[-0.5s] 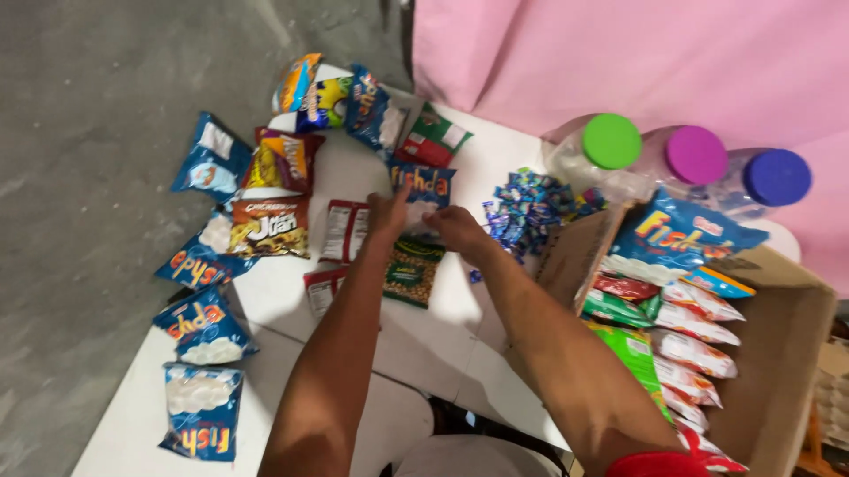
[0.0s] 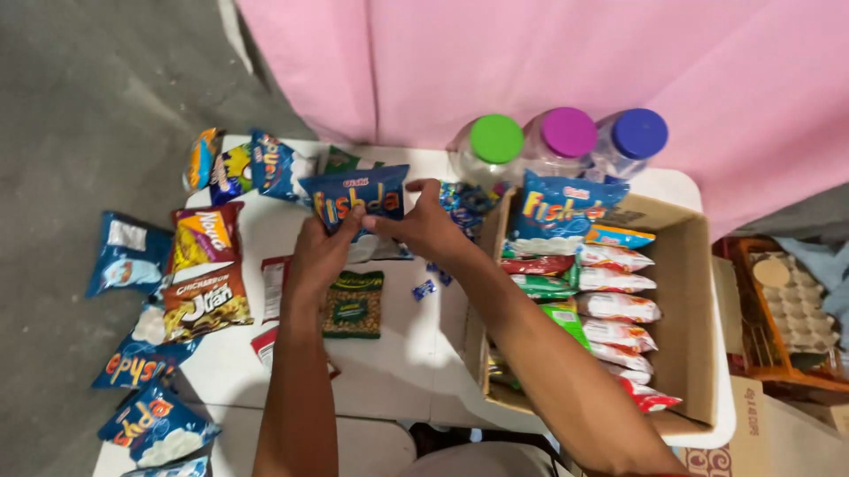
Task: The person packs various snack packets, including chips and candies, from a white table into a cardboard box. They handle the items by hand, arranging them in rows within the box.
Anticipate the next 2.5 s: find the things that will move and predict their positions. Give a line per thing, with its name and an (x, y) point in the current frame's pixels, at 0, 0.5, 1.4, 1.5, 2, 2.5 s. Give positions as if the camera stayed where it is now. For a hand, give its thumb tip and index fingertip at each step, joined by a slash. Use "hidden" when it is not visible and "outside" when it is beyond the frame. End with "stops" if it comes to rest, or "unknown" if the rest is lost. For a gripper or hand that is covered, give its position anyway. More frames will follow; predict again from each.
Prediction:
blue Oishi Fishda snack bag: (358, 209) (514, 221) (669, 265) (676, 265) (687, 262) (640, 225)
left hand: (359, 208)/(359, 206) (531, 259)/(493, 204) (682, 260)/(651, 216) (682, 255)/(662, 219) (712, 279)/(684, 239) (609, 229)/(585, 159)
right hand: (366, 216)/(410, 188) (538, 279)/(566, 207) (676, 289)/(666, 257) (692, 289)/(687, 249) (694, 284)/(701, 254) (664, 219)/(676, 175)

